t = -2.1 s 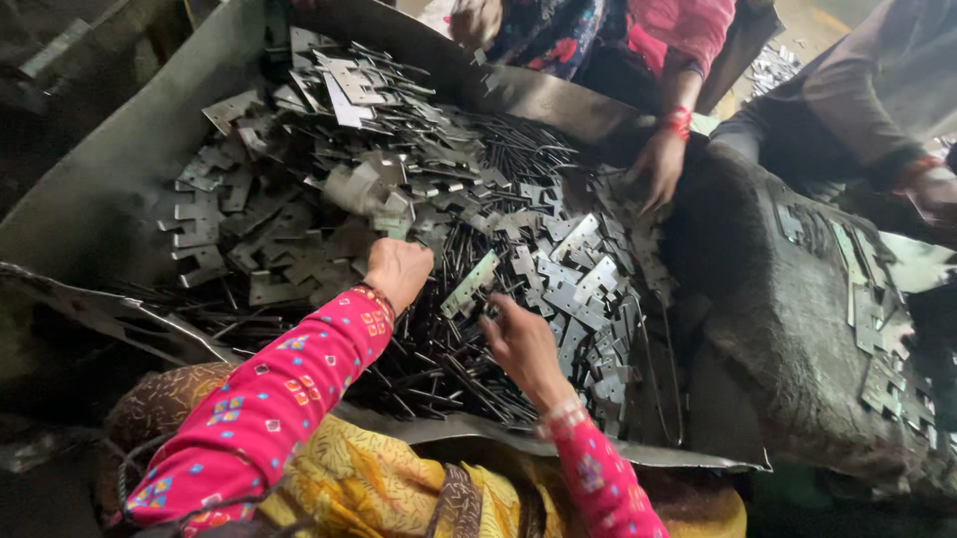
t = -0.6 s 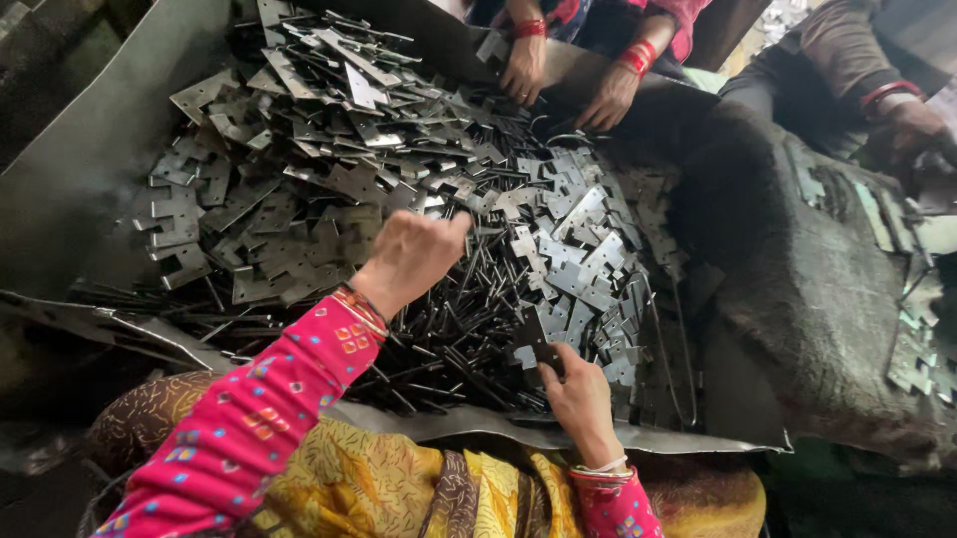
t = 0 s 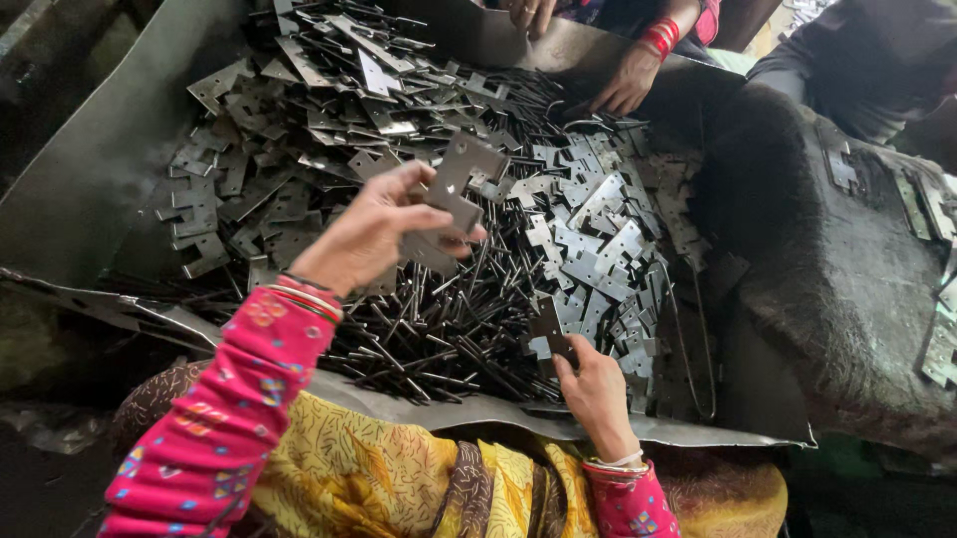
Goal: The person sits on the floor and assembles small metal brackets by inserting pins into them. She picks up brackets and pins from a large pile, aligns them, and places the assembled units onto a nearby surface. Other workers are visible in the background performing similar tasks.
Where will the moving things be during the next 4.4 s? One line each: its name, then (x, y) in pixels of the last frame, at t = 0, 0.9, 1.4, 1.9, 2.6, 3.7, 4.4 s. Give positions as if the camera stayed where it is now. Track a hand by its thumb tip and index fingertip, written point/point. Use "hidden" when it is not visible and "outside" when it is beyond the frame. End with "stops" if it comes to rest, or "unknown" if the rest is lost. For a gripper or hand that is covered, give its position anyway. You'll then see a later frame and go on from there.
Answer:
notched steel hinge leaf: (547, 332) (550, 333) (565, 329) (498, 302) (547, 319) (879, 291) hidden
notched steel hinge leaf: (461, 182) (468, 299) (432, 245) (488, 305) (544, 320) (879, 291) hidden
notched steel hinge leaf: hidden hidden hidden hidden hidden (372, 159) (435, 230)
left hand: (444, 214)/(452, 187) (471, 305)/(469, 305) (456, 210)/(464, 226) (482, 250)/(507, 283) (459, 249)/(416, 245) (357, 137)/(381, 147) (450, 268)/(428, 253)
right hand: (557, 355)/(564, 341) (557, 359)/(564, 344) (576, 339)/(572, 326) (501, 324)/(514, 298) (553, 335)/(544, 321) (519, 241)/(538, 214) (562, 216)/(565, 228)

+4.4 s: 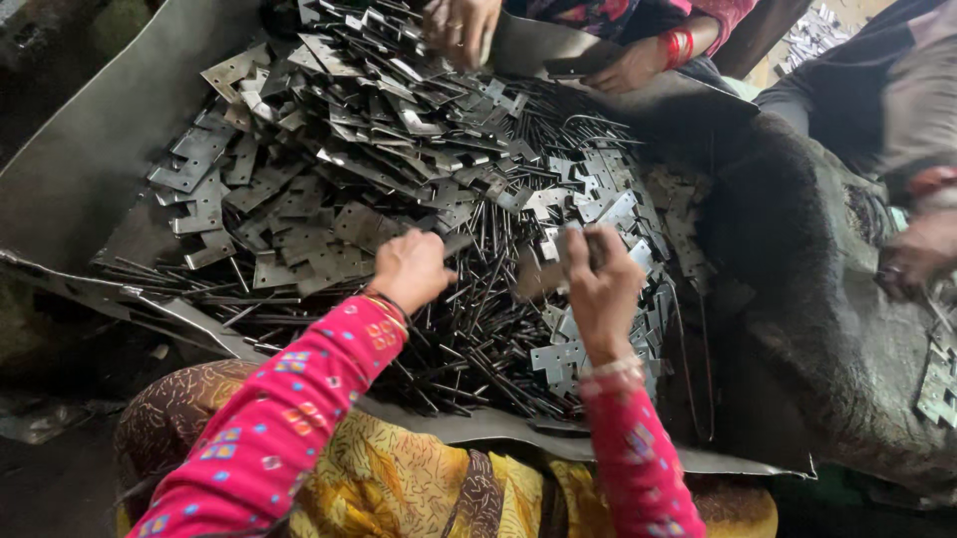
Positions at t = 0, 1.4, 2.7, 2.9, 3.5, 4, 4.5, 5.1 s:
notched steel hinge leaf: (441, 239) (481, 287) (900, 324) stops
notched steel hinge leaf: (544, 273) (492, 284) (900, 324) stops
notched steel hinge leaf: hidden hidden (472, 287) (485, 329) (488, 355) (474, 195) (486, 253) (487, 258)
notched steel hinge leaf: hidden hidden (505, 235) (519, 274) (529, 315) (671, 289) (631, 344) (611, 330)
left hand: (454, 277)/(431, 260) (493, 254)/(513, 262) (473, 248)/(479, 237) (492, 282)/(493, 277) (485, 360)/(496, 348) (458, 207)/(478, 184) (493, 283)/(470, 269) (496, 254)/(507, 256)
right hand: (574, 236)/(575, 246) (526, 307)/(522, 291) (675, 301)/(682, 289) (533, 298)/(536, 285) (545, 300)/(541, 300) (696, 320)/(701, 320) (619, 350)/(615, 345) (598, 345)/(592, 337)

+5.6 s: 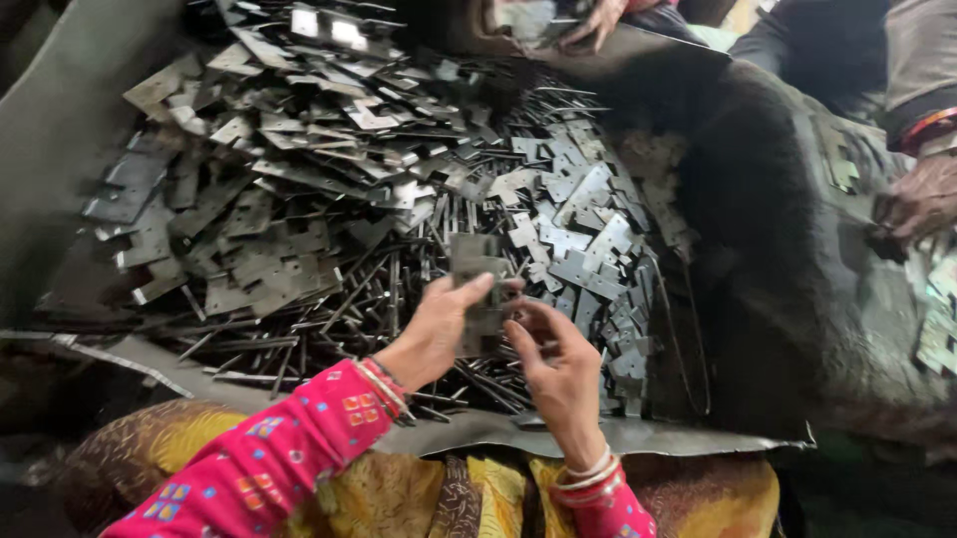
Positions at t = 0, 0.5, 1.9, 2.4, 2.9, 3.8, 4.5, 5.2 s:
notched steel hinge leaf: (476, 293) (521, 322) (883, 287) (883, 287) (883, 287) (883, 287) hidden hidden
notched steel hinge leaf: (480, 293) (521, 322) (883, 287) (883, 287) (883, 287) (883, 287) hidden hidden
notched steel hinge leaf: hidden hidden (444, 177) (417, 215) (439, 280) (447, 297) (499, 313) (898, 238)
notched steel hinge leaf: hidden hidden hidden hidden (560, 298) (454, 297) (499, 313) (898, 238)
left hand: (485, 279)/(505, 278) (331, 237)/(321, 232) (407, 192)/(407, 142) (435, 230)/(436, 233) (433, 303)/(417, 292) (433, 232)/(468, 250) (336, 271)/(337, 262) (351, 167)/(363, 179)
right hand: (512, 329)/(518, 307) (534, 334)/(530, 324) (602, 293)/(616, 285) (584, 287)/(595, 277) (554, 309)/(569, 289) (470, 297)/(471, 283) (513, 336)/(511, 315) (885, 259)/(906, 248)

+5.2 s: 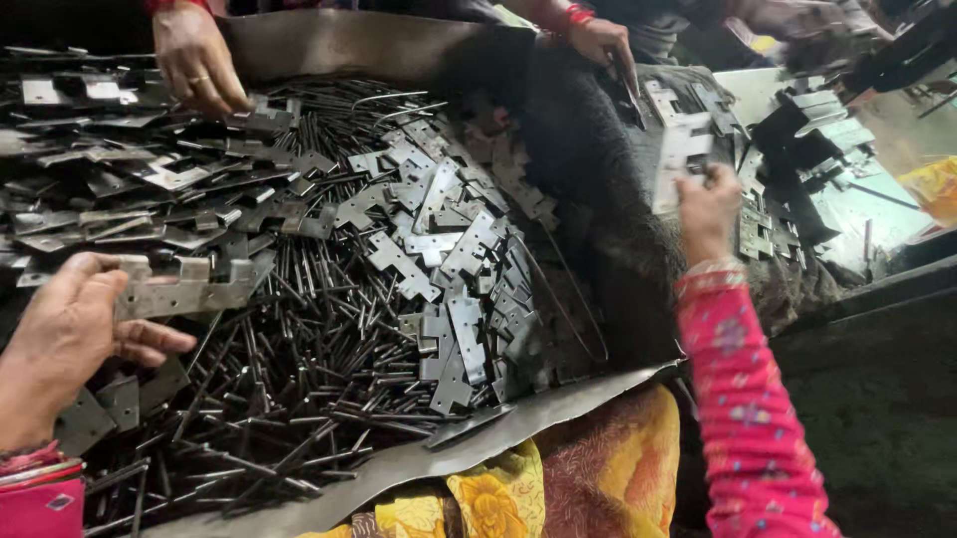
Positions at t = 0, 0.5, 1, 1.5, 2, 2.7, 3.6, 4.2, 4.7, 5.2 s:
notched steel hinge leaf: (680, 157) (699, 183) hidden hidden hidden hidden hidden hidden hidden hidden
notched steel hinge leaf: (680, 157) (699, 183) hidden hidden hidden hidden hidden hidden hidden hidden
notched steel hinge leaf: (182, 287) (234, 247) (226, 316) (259, 321) (213, 305) (320, 363) (356, 379) (442, 310) (693, 180) (683, 188)
notched steel hinge leaf: hidden hidden hidden hidden (459, 302) (401, 306) (360, 377) (442, 310) (693, 180) (683, 188)
left hand: (122, 258)/(151, 262) (200, 277)/(203, 242) (225, 320)/(268, 304) (277, 352)/(242, 344) (250, 317)/(234, 312) (335, 333)/(356, 328) (372, 333)/(381, 344) (165, 407)/(141, 380) (176, 397)/(130, 364) (223, 303)/(219, 287)
right hand: (680, 176)/(691, 162) (625, 201)/(659, 175) (446, 326)/(464, 305) (439, 337)/(451, 304) (451, 313)/(453, 283) (419, 331)/(411, 309) (386, 391)/(375, 373) (468, 323)/(462, 315) (708, 185)/(721, 186) (502, 293)/(513, 281)

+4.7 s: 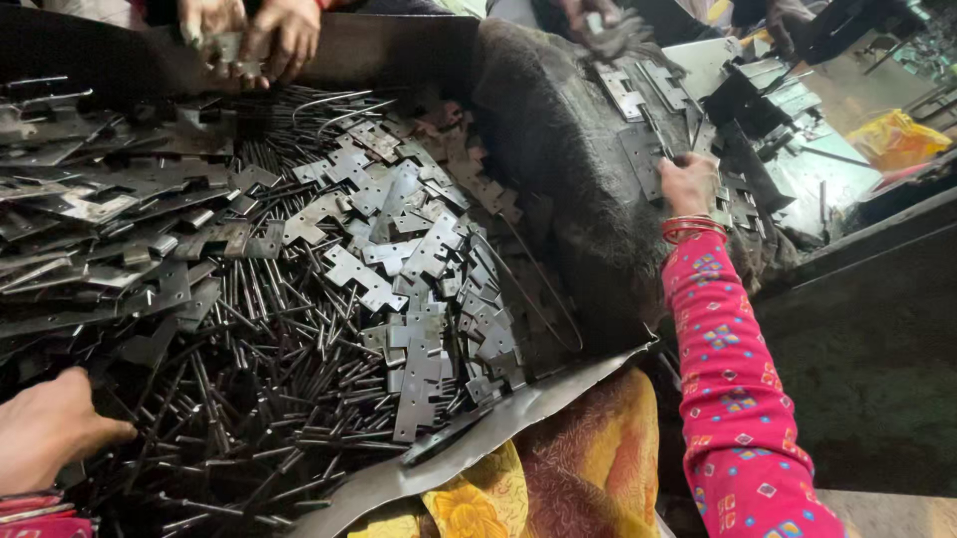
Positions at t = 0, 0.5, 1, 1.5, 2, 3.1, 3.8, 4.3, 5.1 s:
notched steel hinge leaf: hidden (135, 323) (34, 361) (194, 345) (198, 312) (260, 392) (302, 397) (323, 381) (632, 133)
notched steel hinge leaf: hidden hidden hidden (382, 294) (388, 319) (269, 382) (305, 395) (323, 381) (632, 133)
left hand: (129, 431)/(76, 402) (142, 334)/(145, 316) outside/(18, 311) (205, 342)/(209, 319) (197, 329)/(194, 317) (211, 338)/(271, 345) (262, 324)/(288, 357) (160, 357)/(133, 344) (96, 324)/(96, 327)
right hand: (661, 161)/(674, 161) (459, 290)/(470, 276) (428, 263)/(405, 243) (389, 314)/(395, 299) (395, 347)/(398, 319) (261, 389)/(260, 359) (316, 404)/(310, 380) (338, 392)/(341, 368) (639, 151)/(650, 143)

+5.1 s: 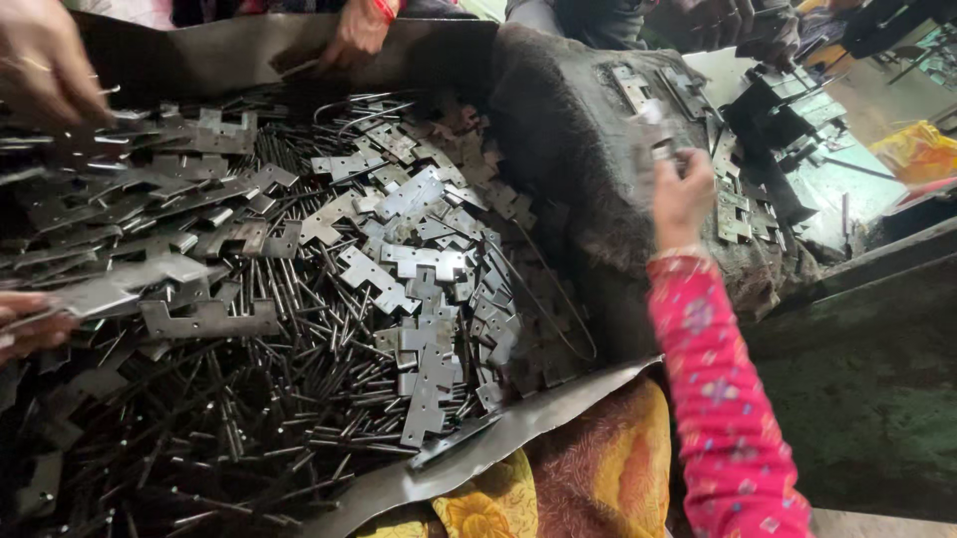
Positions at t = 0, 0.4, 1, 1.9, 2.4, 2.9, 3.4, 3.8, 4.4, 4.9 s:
notched steel hinge leaf: (655, 142) (673, 167) (673, 167) hidden hidden hidden hidden hidden hidden hidden
notched steel hinge leaf: (655, 142) (673, 167) (673, 167) hidden hidden hidden hidden hidden hidden hidden
notched steel hinge leaf: (127, 284) (63, 272) (129, 347) (35, 348) (219, 373) (244, 381) (266, 387) (354, 361) (640, 184) (664, 162)
notched steel hinge leaf: hidden hidden (478, 322) (397, 344) (368, 353) (322, 323) (270, 386) (354, 361) (640, 184) (664, 162)
thin steel pin: hidden hidden hidden (194, 340) (266, 371) (295, 382) hidden hidden hidden hidden
notched steel hinge leaf: (209, 317) (209, 317) (209, 317) (209, 317) (209, 317) (209, 317) (209, 317) (202, 309) (200, 314) (187, 297)
left hand: (140, 314)/(138, 317) (94, 303)/(110, 300) (154, 333)/(189, 312) (91, 307)/(127, 307) (259, 335)/(277, 324) (248, 335)/(283, 338) (253, 339)/(302, 338) (261, 333)/(249, 296) (132, 295)/(106, 276) (174, 362)/(189, 268)
right hand: (662, 160)/(672, 153) (631, 187)/(643, 178) (474, 345)/(492, 301) (439, 334)/(438, 329) (428, 338)/(425, 331) (382, 355)/(379, 337) (344, 403)/(343, 360) (391, 373)/(383, 346) (649, 196)/(657, 181) (600, 189)/(613, 170)

